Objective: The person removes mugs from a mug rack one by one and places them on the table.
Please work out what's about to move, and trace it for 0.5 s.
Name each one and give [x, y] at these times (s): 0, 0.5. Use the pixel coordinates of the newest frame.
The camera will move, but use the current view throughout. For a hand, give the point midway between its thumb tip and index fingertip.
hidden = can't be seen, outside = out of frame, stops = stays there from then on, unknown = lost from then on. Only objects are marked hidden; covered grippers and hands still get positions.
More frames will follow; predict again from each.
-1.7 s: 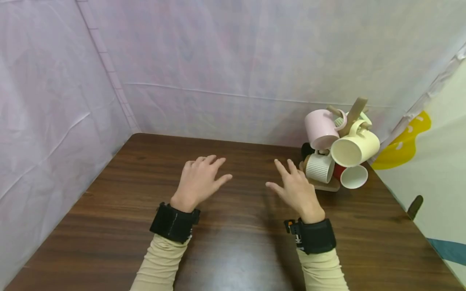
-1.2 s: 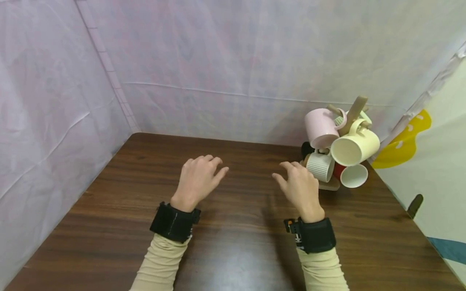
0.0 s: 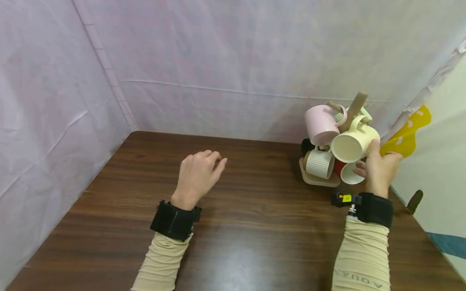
right hand: [376, 144] [360, 138]

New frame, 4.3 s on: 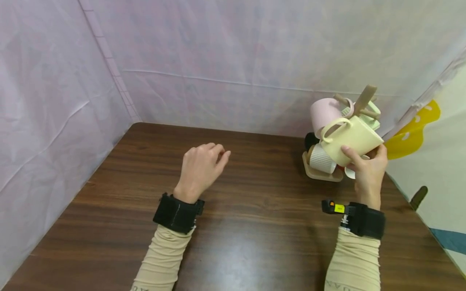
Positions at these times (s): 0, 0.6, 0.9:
pale yellow mug: hidden [329, 142] [317, 145]

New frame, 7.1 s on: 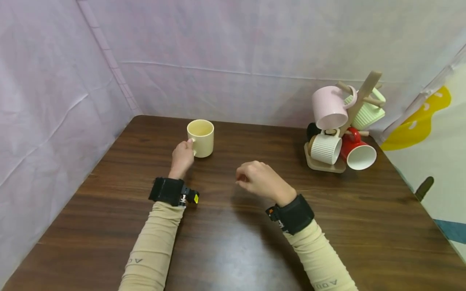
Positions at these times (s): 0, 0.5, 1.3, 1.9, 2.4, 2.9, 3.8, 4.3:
left hand: [190, 145] [186, 147] [186, 147] [182, 144] [197, 134] [220, 140] [244, 160] [254, 176]
right hand: [236, 182] [234, 181] [237, 181] [239, 180] [241, 178] [246, 175] [272, 159] [291, 153]

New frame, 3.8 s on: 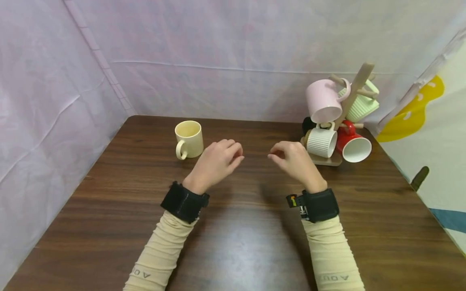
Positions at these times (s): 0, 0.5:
left hand: [239, 157] [250, 172]
right hand: [268, 155] [287, 148]

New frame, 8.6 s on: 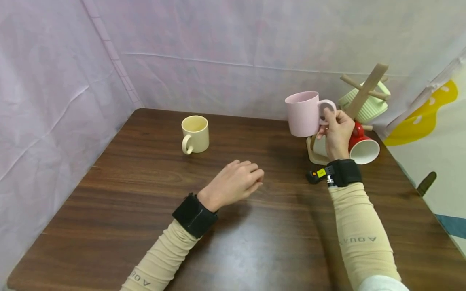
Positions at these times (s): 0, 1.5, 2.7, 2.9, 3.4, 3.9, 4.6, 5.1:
pink mug: hidden [305, 126] [295, 151] [295, 155] [285, 163] [276, 166] stops

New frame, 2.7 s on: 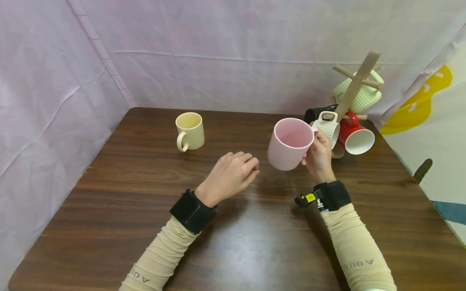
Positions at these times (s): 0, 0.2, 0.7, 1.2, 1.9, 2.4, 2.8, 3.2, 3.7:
pink mug: [290, 144] [289, 148] [280, 157] [270, 160] [268, 160] [268, 160] [267, 160] [265, 157] [259, 155]
left hand: [254, 170] [257, 167] [267, 159] [266, 156] [266, 160] [265, 159] [265, 160] [263, 156] [256, 153]
right hand: [306, 134] [304, 135] [295, 143] [283, 146] [280, 147] [280, 147] [280, 146] [286, 137] [284, 141]

